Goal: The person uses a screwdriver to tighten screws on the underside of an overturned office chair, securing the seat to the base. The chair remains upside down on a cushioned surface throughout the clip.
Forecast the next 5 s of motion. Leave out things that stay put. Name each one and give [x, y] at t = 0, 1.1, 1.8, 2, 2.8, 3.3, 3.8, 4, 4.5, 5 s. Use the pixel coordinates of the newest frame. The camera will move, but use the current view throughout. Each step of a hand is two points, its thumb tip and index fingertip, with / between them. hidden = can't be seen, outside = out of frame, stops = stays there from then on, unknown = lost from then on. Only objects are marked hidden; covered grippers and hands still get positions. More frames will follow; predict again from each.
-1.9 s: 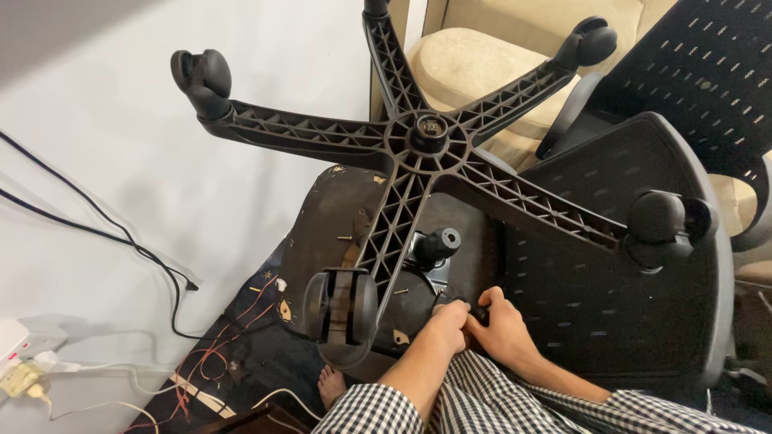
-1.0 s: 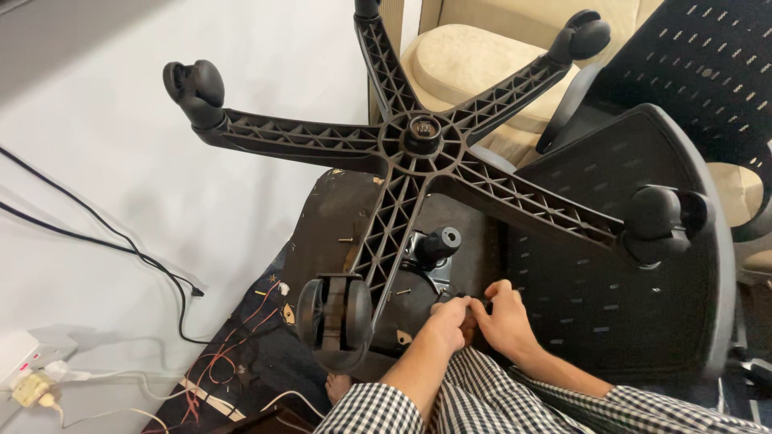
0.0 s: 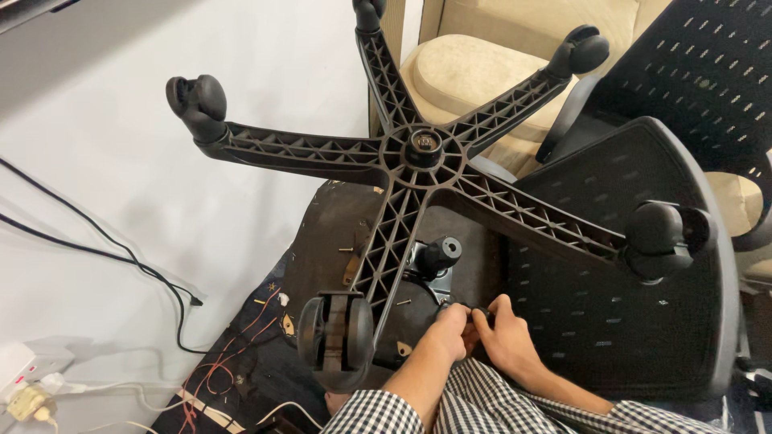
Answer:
right hand: [475, 314]/[492, 313] [475, 334]/[483, 308] [473, 315]/[495, 312] [475, 322]/[488, 310] [479, 322]/[484, 300] [477, 324]/[487, 307] [472, 327]/[488, 305] [472, 331]/[486, 313] [471, 333]/[479, 315] [477, 330]/[486, 314]

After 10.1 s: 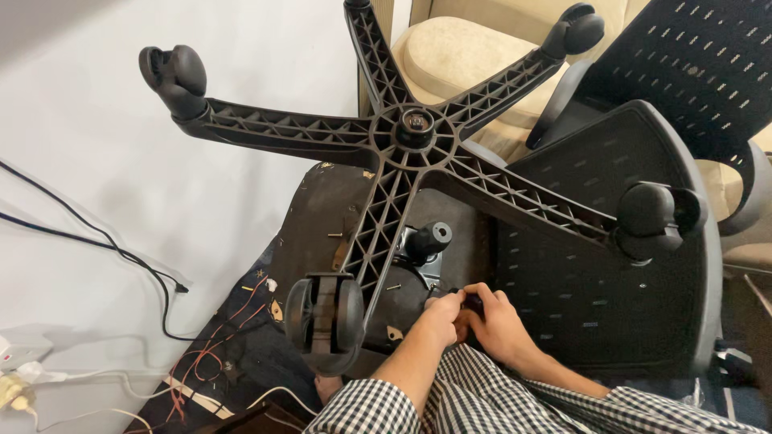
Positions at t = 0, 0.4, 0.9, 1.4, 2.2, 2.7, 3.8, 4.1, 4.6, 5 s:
black-handled screwdriver: [470, 301] [469, 305] [469, 309] [467, 309] [472, 312] [473, 308] [467, 313] [468, 305] [468, 318] [466, 310]
right hand: [473, 313]/[474, 292] [465, 313]/[479, 295] [465, 317]/[481, 299] [466, 321]/[478, 301] [472, 322]/[480, 299] [470, 314]/[485, 298] [465, 321]/[472, 301] [473, 319]/[477, 299] [465, 329]/[474, 308] [464, 318]/[477, 306]

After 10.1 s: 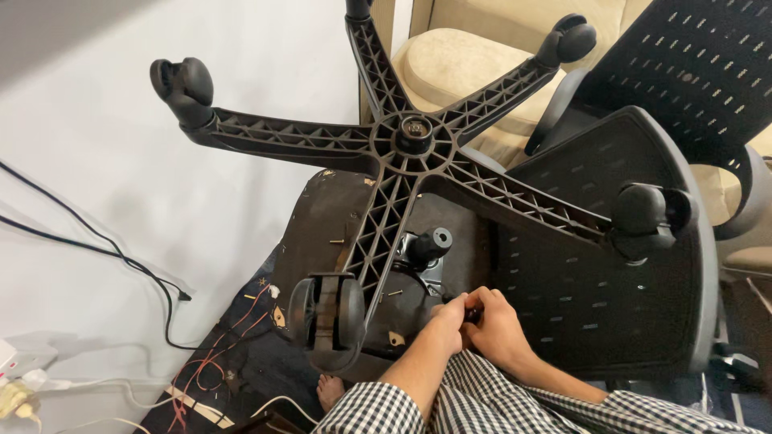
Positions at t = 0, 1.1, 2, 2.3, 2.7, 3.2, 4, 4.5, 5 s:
left hand: [463, 295]/[467, 306] [468, 313]/[474, 319] [464, 312]/[466, 315] [465, 309]/[471, 315] [459, 293]/[467, 300] [466, 298]/[473, 305] [455, 297]/[463, 310] stops
right hand: [466, 324]/[473, 303] [465, 331]/[474, 319] [470, 323]/[488, 313] [471, 320]/[485, 310] [460, 321]/[462, 303] [462, 321]/[467, 309] [460, 314]/[474, 297] stops

